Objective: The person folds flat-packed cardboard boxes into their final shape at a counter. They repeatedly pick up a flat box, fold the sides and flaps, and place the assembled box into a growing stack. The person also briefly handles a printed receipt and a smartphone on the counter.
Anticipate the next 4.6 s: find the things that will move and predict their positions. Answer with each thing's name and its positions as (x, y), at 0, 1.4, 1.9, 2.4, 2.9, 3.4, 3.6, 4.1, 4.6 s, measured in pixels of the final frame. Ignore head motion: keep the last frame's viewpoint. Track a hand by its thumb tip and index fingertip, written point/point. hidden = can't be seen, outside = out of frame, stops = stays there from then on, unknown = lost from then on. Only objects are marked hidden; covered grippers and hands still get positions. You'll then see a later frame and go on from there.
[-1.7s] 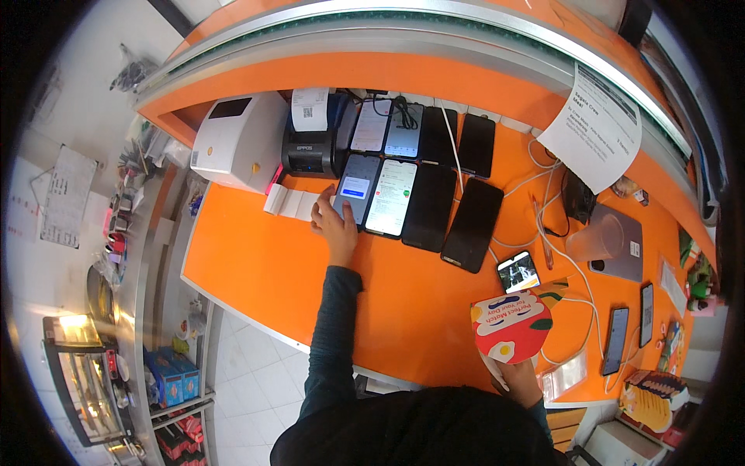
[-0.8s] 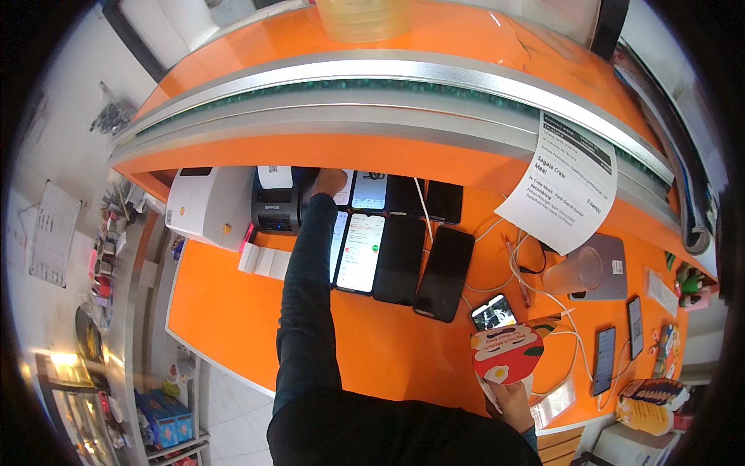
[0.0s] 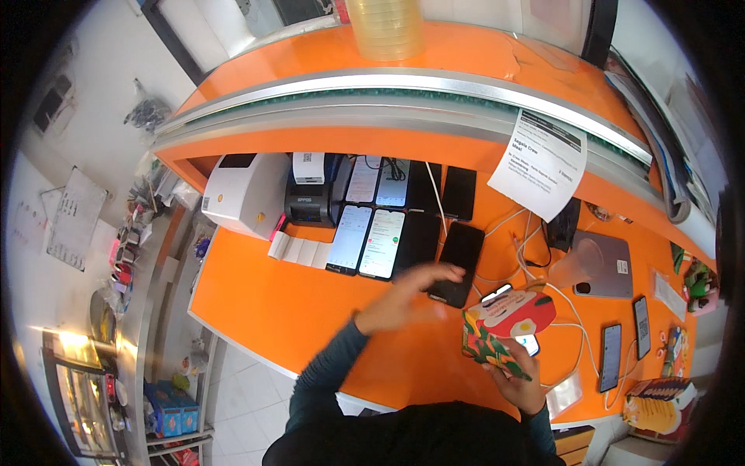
colorful printed cardboard food box: (505, 330) (649, 395) (662, 402) (632, 387) (611, 404) (614, 392) (606, 400) (626, 391) (640, 388)
left hand: (449, 308)/(456, 276) (622, 423)/(628, 411) (634, 400)/(629, 397) (593, 439)/(625, 405) (590, 458)/(598, 417) (607, 387)/(614, 360) (603, 365)/(596, 359) (612, 380)/(620, 380) (622, 388)/(636, 351)
right hand: (486, 368)/(494, 344) (646, 414)/(645, 395) (652, 424)/(675, 387) (640, 401)/(621, 388) (598, 457)/(604, 404) (613, 440)/(609, 381) (610, 440)/(621, 378) (635, 393)/(632, 375) (640, 402)/(635, 382)

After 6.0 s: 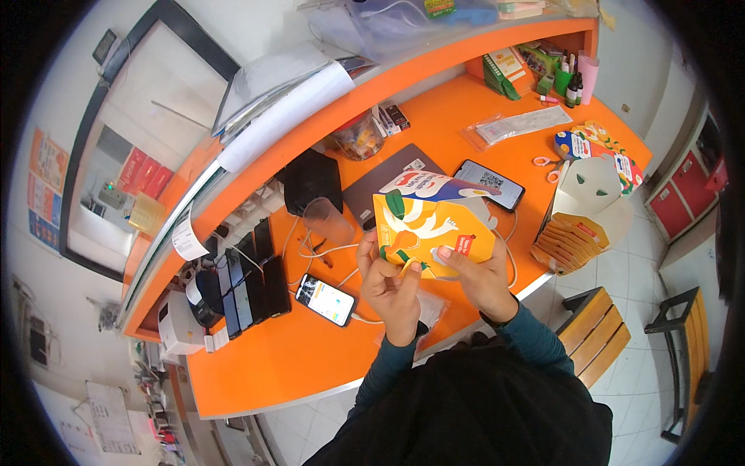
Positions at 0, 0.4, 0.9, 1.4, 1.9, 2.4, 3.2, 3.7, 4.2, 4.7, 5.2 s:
colorful printed cardboard food box: (433, 226) (460, 226) (550, 225) (664, 155) (661, 170) (655, 159) (579, 173) (533, 267) hidden hidden hidden
stack of nested folded boxes: (575, 231) (575, 231) (575, 231) (575, 231) (582, 239) (589, 229) (554, 200) (551, 210) stops
left hand: (416, 261)/(404, 273) (424, 257)/(395, 227) (432, 285)/(392, 231) (580, 254)/(550, 206) (595, 239)/(554, 199) (595, 227)/(549, 186) (565, 240)/(523, 202) (349, 363)/(351, 342) (272, 388)/(291, 380) (239, 385)/(242, 384) (216, 332)/(208, 323)
right hand: (443, 249)/(440, 225) (439, 259)/(438, 214) (454, 319)/(445, 288) (648, 226)/(620, 121) (611, 218)/(568, 154) (616, 203)/(565, 149) (586, 176)/(563, 124) (444, 397)/(397, 367) (267, 355)/(263, 343) (224, 321)/(219, 315) (206, 294)/(204, 278)

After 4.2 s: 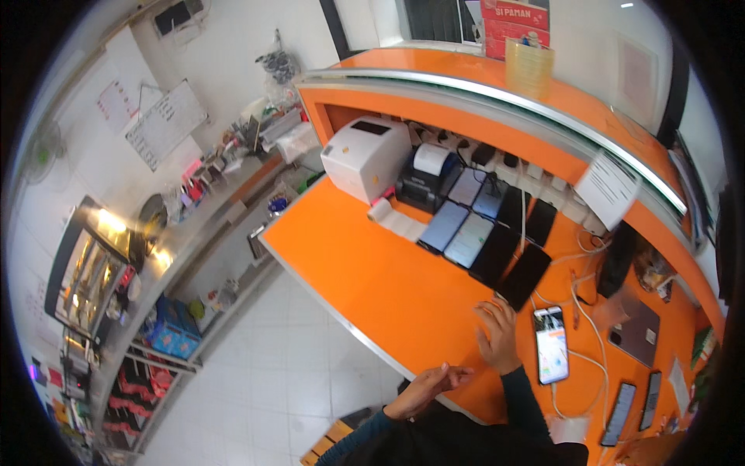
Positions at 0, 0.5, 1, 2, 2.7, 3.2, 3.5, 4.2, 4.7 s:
long printed receipt with QR code: (430, 158) (430, 158) (436, 158) (352, 126) (275, 120) (238, 367) (347, 450) (177, 369) (186, 212)
left hand: (442, 361)/(464, 374) (360, 277)/(363, 279) (409, 214)/(413, 198) (347, 101)/(375, 107) (255, 72)/(277, 68) (234, 395)/(225, 396) outside (138, 408)/(137, 407) (130, 176)/(133, 171)
right hand: (475, 328)/(479, 310) (431, 219)/(433, 208) (434, 172)/(452, 160) (353, 180)/(407, 132) (298, 200)/(333, 143) (249, 341)/(245, 339) (327, 415)/(323, 415) (216, 323)/(215, 322) (279, 271)/(277, 267)

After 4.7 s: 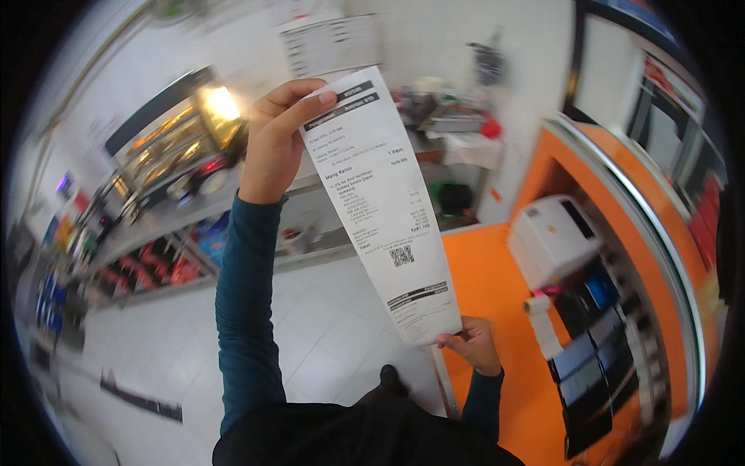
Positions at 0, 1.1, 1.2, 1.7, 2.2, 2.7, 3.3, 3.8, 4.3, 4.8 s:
long printed receipt with QR code: (382, 210) (658, 293) (659, 299) (671, 298) (668, 285) (666, 287) (668, 301) (668, 272) hidden hidden
short torn-off receipt slip: hidden hidden hidden (626, 301) (530, 356) (509, 411) (509, 406) (506, 401) (384, 240) (241, 217)
left hand: (323, 96)/(330, 89) (712, 246)/(714, 228) (710, 273)/(714, 256) (688, 314)/(691, 297) (657, 317)/(677, 287) (661, 282)/(670, 270) (663, 299)/(676, 281) (663, 287)/(663, 257) (358, 235)/(377, 235) (247, 220)/(248, 216)
right hand: (438, 338)/(437, 329) (618, 343)/(610, 338) (620, 345)/(613, 341) (607, 312)/(601, 303) (538, 367)/(532, 356) (515, 422)/(511, 412) (515, 417)/(513, 407) (509, 412)/(521, 401) (386, 262)/(415, 245) (253, 223)/(253, 213)

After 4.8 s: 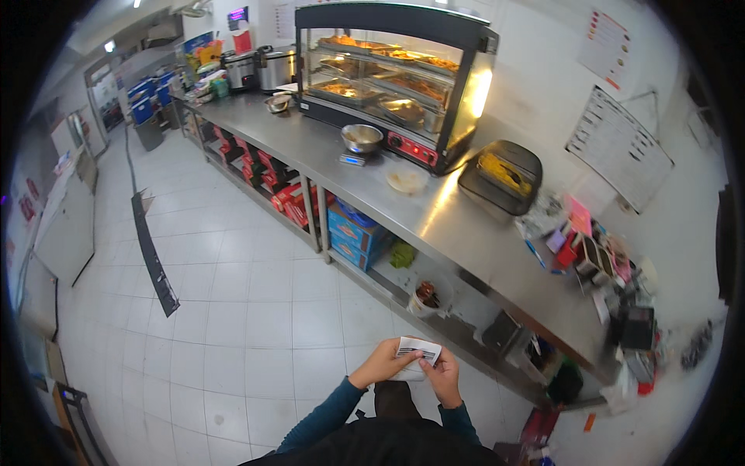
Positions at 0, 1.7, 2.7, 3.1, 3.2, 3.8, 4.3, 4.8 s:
short torn-off receipt slip: (418, 351) (433, 23) (380, 8) (372, 9) (372, 9) (372, 9) hidden hidden
steel mixing bowl: (362, 139) (357, 137) (285, 114) (285, 114) (285, 114) (285, 114) hidden hidden
left hand: (420, 355)/(424, 342) (346, 153)/(344, 154) (287, 207)/(290, 211) (348, 322)/(344, 333) (349, 338)/(347, 346) (391, 419)/(391, 421) (486, 460)/(481, 458) outside
right hand: (423, 359)/(433, 339) (440, 12)/(443, 6) (394, 12)/(398, 1) (320, 104)/(318, 89) (316, 178)/(307, 170) (413, 322)/(413, 319) (406, 417)/(400, 425) outside

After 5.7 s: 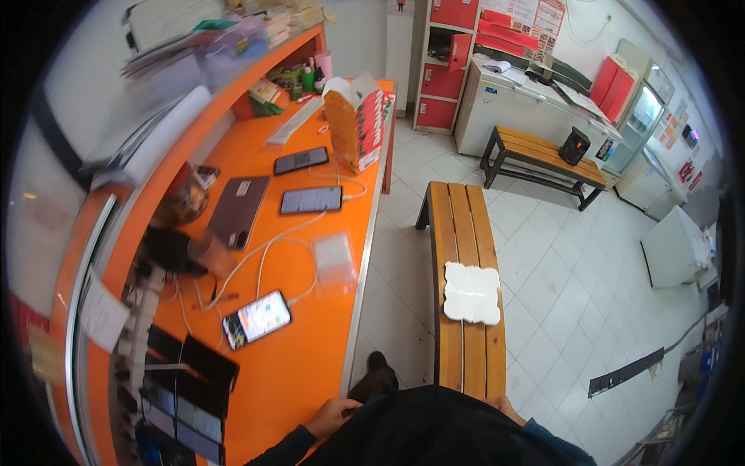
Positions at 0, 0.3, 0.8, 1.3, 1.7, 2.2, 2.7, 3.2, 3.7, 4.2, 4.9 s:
colorful printed cardboard food box: (471, 294) (471, 294) (471, 294) (471, 294) (471, 294) (471, 294) (471, 294) (469, 299) (477, 286) (461, 224) (461, 212)
left hand: (361, 414)/(367, 411) (380, 323)/(380, 323) (401, 228)/(400, 233) (424, 241)/(424, 246) (386, 256)/(384, 262) (415, 267)/(407, 265) (460, 154)/(462, 158) (472, 281)/(467, 288) (484, 279)/(484, 281) (480, 235)/(479, 245) (474, 226)/(472, 233)
right hand: (477, 415)/(477, 416) (469, 327)/(464, 335) (423, 215)/(424, 213) (449, 184)/(448, 190) (458, 196)/(454, 199) (464, 223)/(465, 227) (333, 178)/(331, 182) (391, 195)/(390, 198) (441, 230)/(439, 233) (437, 213)/(422, 216) (425, 216)/(421, 219)

